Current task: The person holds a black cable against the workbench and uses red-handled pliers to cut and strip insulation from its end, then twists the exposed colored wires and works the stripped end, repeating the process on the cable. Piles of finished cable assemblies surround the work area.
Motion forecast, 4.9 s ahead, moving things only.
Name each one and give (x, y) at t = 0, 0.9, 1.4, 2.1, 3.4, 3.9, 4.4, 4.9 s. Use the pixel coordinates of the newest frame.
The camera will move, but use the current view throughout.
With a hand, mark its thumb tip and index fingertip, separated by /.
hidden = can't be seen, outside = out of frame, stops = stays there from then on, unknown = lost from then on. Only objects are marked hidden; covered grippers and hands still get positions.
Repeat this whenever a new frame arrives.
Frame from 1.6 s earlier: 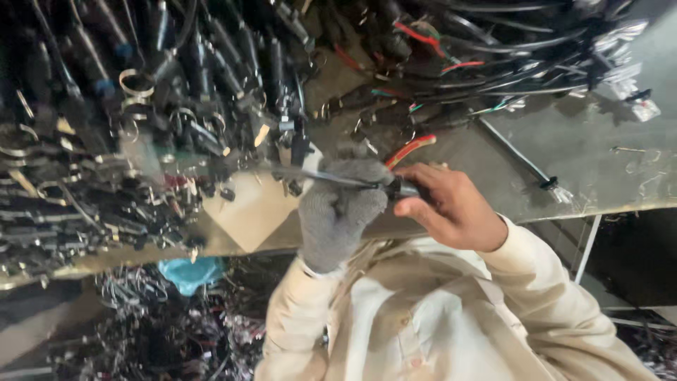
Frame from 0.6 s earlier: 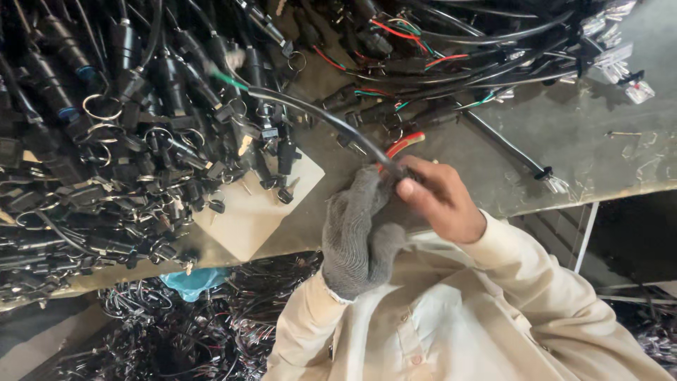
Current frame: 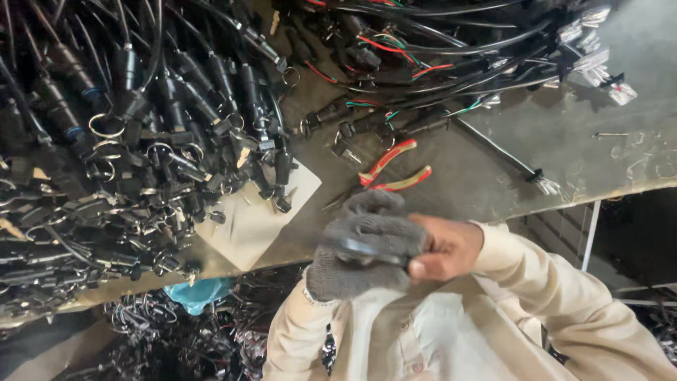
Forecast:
red-handled pliers: (379, 180) (385, 174) (383, 210) (395, 211) (364, 174) (369, 170) stops
black ignition switch cable: (379, 254) (375, 143) (427, 169) (395, 156) (239, 220) hidden hidden hidden
black ignition switch cable: hidden hidden hidden hidden hidden (409, 104) (443, 185) (352, 216)
left hand: (410, 289)/(417, 254) (349, 214)/(353, 191) (377, 245)/(360, 201) (380, 236)/(346, 193) (261, 211)/(201, 157) (341, 173)/(287, 111) (380, 197)/(395, 191) (355, 239)/(385, 209)
right hand: (409, 261)/(382, 254) (393, 195)/(405, 151) (375, 209)/(394, 190) (387, 207)/(398, 187) (367, 203)/(368, 158) (457, 108)/(438, 108) (452, 206)/(428, 193) (378, 243)/(367, 212)

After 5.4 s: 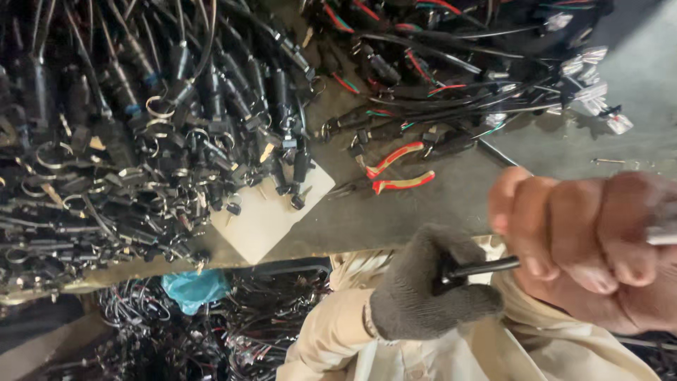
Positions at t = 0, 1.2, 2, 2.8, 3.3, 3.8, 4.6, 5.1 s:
red-handled pliers: (381, 177) (381, 177) (381, 177) (381, 177) (381, 177) (464, 169) (402, 219) (402, 212)
black ignition switch cable: (487, 267) (311, 216) (323, 193) (353, 238) (317, 153) (400, 181) (394, 173) (398, 166)
left hand: (484, 312)/(456, 270) (386, 226)/(361, 211) (388, 221)/(369, 191) (403, 274)/(399, 260) (346, 205)/(350, 177) (380, 240)/(370, 197) (383, 241)/(351, 193) (367, 227)/(355, 197)
right hand: (603, 242)/(607, 270) (411, 219)/(395, 194) (402, 226)/(394, 196) (416, 267)/(382, 252) (385, 220)/(399, 156) (419, 202)/(413, 178) (403, 229)/(393, 191) (410, 217)/(413, 204)

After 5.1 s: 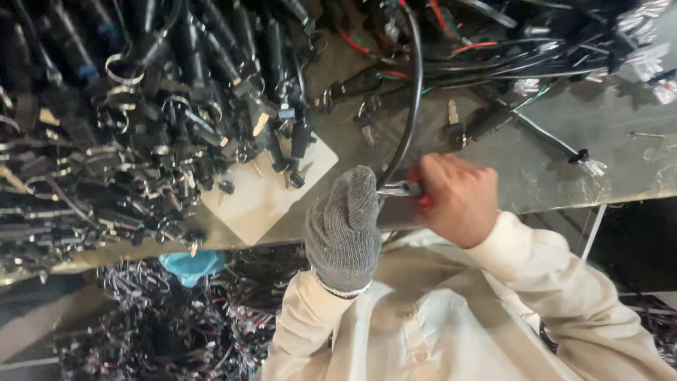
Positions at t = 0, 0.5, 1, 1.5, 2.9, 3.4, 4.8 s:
red-handled pliers: (410, 188) (408, 202) (392, 188) (404, 148) stops
black ignition switch cable: (407, 138) (426, 183) (411, 140) hidden hidden hidden hidden
black ignition switch cable: hidden hidden hidden hidden (328, 229) (485, 280) (314, 174)
left hand: (371, 204)/(360, 173) (384, 242)/(375, 186) (359, 207)/(331, 168) (82, 188)/outside (302, 213)/(328, 177) (487, 310)/(480, 274) (401, 200)/(384, 169)
right hand: (417, 193)/(421, 179) (389, 200)/(407, 186) (400, 196)/(408, 178) (444, 68)/(463, 22) (351, 247)/(372, 234) (626, 286)/(551, 307) (414, 200)/(406, 168)

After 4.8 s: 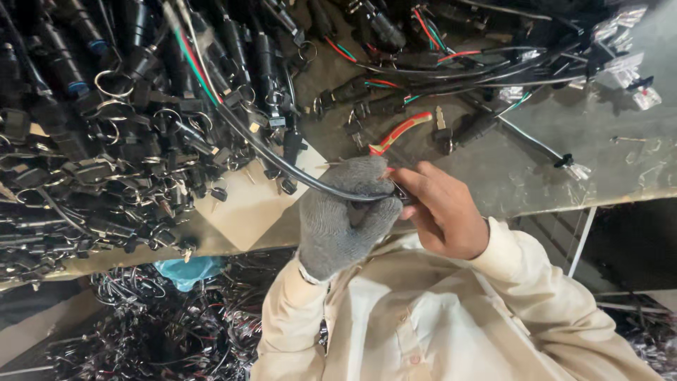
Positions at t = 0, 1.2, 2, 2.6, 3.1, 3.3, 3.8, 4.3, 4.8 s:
red-handled pliers: (389, 141) (389, 141) (396, 196) (394, 201) (396, 197) (391, 199) (381, 188) (388, 155) (388, 155)
black ignition switch cable: (307, 180) (325, 131) (423, 153) (378, 151) (400, 137) (395, 141) (401, 135) hidden hidden
black ignition switch cable: hidden hidden hidden hidden hidden hidden hidden (425, 61) (431, 159)
left hand: (392, 205)/(375, 175) (354, 189)/(361, 159) (371, 239)/(367, 189) (379, 225)/(344, 178) (362, 206)/(343, 178) (369, 226)/(343, 176) (336, 212)/(313, 165) unknown
right hand: (405, 204)/(397, 172) (378, 212)/(383, 161) (383, 196)/(393, 173) (397, 207)/(401, 178) (397, 206)/(404, 183) (383, 203)/(394, 185) (370, 195)/(387, 170) (432, 67)/(431, 54) (493, 104)/(513, 88)

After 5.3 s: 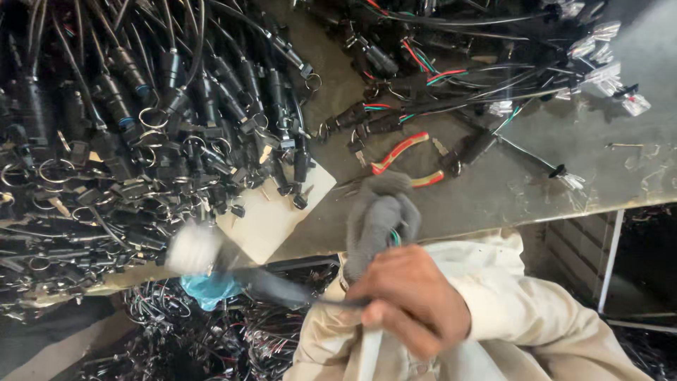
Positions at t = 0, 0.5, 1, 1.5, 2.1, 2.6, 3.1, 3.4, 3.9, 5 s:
red-handled pliers: (390, 162) (390, 162) (390, 162) (390, 162) (390, 162) (390, 162) (390, 162) (390, 162) (393, 163) (395, 206)
black ignition switch cable: (344, 303) (342, 221) (507, 297) (339, 209) (328, 215) (340, 182) (325, 259) (345, 164) (353, 141) (360, 150)
left hand: (385, 206)/(396, 187) (356, 243)/(373, 213) (470, 312)/(470, 306) (376, 217)/(377, 197) (397, 220)/(382, 196) (399, 216)/(379, 178) (397, 266)/(398, 248) (388, 219)/(389, 195) (350, 211)/(356, 177) (384, 227)/(352, 192)
right hand: (389, 303)/(370, 282) (387, 236)/(396, 224) (636, 262)/(543, 219) (394, 222)/(380, 191) (414, 214)/(398, 183) (399, 211)/(387, 200) (406, 264)/(386, 257) (401, 212)/(401, 177) (400, 184)/(416, 152) (407, 220)/(401, 191)

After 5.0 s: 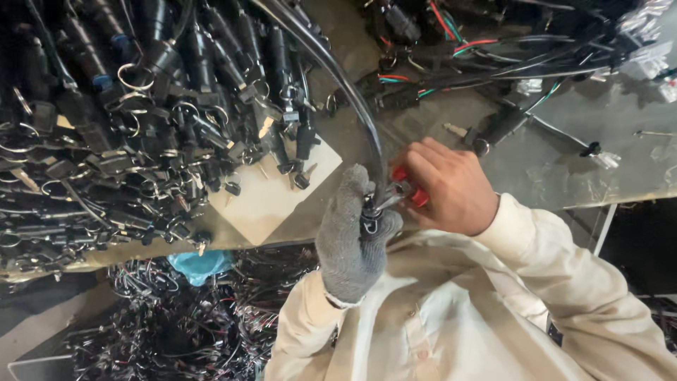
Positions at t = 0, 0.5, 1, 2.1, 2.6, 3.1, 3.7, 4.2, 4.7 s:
red-handled pliers: (407, 190) (414, 191) (413, 200) (411, 149) stops
black ignition switch cable: (368, 127) (423, 131) (424, 147) hidden hidden hidden hidden hidden hidden
black ignition switch cable: hidden hidden hidden (471, 62) (468, 144) (429, 211) (375, 181) (508, 244) (343, 149)
left hand: (389, 211)/(358, 173) (380, 200)/(360, 175) (393, 232)/(379, 177) (211, 133)/(107, 77) (437, 201)/(438, 180) (434, 178)/(440, 156) (386, 195)/(405, 194) (479, 255)/(490, 246) (381, 175)/(375, 145)
right hand: (410, 203)/(407, 173) (419, 199)/(428, 182) (393, 199)/(402, 177) (481, 60)/(477, 44) (500, 123)/(550, 110) (440, 182)/(463, 159) (416, 214)/(432, 191) outside/(661, 261) (408, 188)/(403, 199)

